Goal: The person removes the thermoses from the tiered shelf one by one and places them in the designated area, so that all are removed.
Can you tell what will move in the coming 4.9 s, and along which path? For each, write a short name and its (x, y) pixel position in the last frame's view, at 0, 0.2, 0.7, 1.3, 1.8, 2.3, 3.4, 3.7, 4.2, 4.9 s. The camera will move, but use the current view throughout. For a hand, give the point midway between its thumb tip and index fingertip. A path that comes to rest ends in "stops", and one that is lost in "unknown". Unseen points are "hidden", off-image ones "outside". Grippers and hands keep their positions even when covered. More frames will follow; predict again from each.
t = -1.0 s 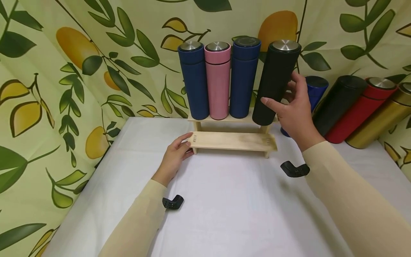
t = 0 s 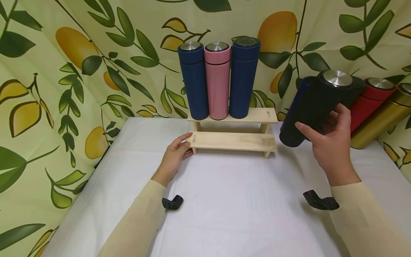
black thermos with silver lid: (313, 109) (311, 116) (300, 123) (300, 122) stops
right hand: (317, 111) (316, 117) (305, 123) (305, 123) (343, 112) (369, 106) (262, 91) (252, 83) (245, 82) (249, 90)

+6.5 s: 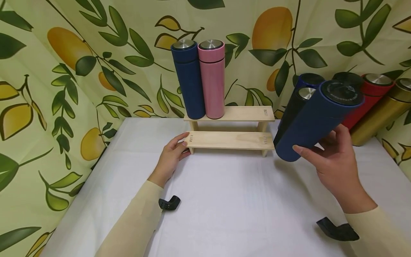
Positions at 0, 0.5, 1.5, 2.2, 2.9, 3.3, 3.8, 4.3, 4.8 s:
navy thermos with dark lid: (315, 121) (345, 114) (328, 120) (325, 123) (323, 120) stops
right hand: (312, 134) (341, 128) (331, 129) (332, 130) (390, 113) (402, 109) (325, 123) (250, 117) (225, 91)

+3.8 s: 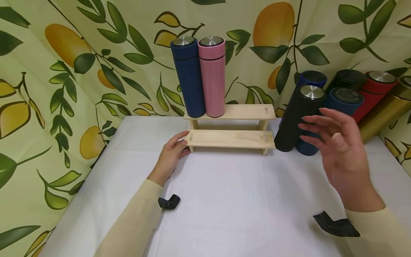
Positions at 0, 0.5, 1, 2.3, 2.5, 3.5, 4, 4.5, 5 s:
pink thermos: (213, 77) (213, 77) (213, 77) (222, 86) (228, 91) (297, 115) (339, 109) (386, 104) (385, 114)
right hand: (327, 121) (250, 115) (225, 89) (225, 89) (231, 95) (297, 124) unknown

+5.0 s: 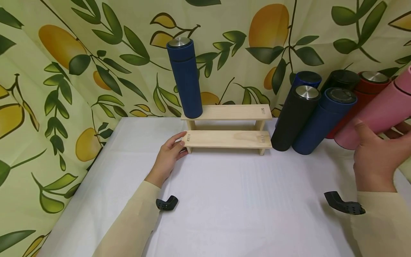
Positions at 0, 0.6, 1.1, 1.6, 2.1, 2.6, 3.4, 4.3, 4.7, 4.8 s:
pink thermos: (378, 113) (360, 120) (354, 122) stops
right hand: (389, 114) (364, 123) (357, 126) (359, 125) (392, 117) unknown

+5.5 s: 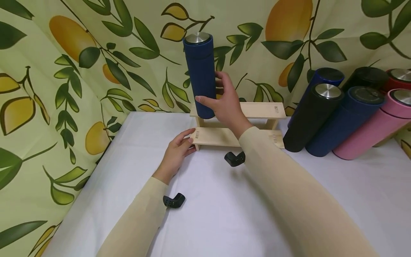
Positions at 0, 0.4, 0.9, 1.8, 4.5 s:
navy thermos with silver lid: (202, 76) (215, 85) (246, 103) (359, 97) hidden
right hand: (206, 82) (218, 92) (249, 112) (352, 110) unknown

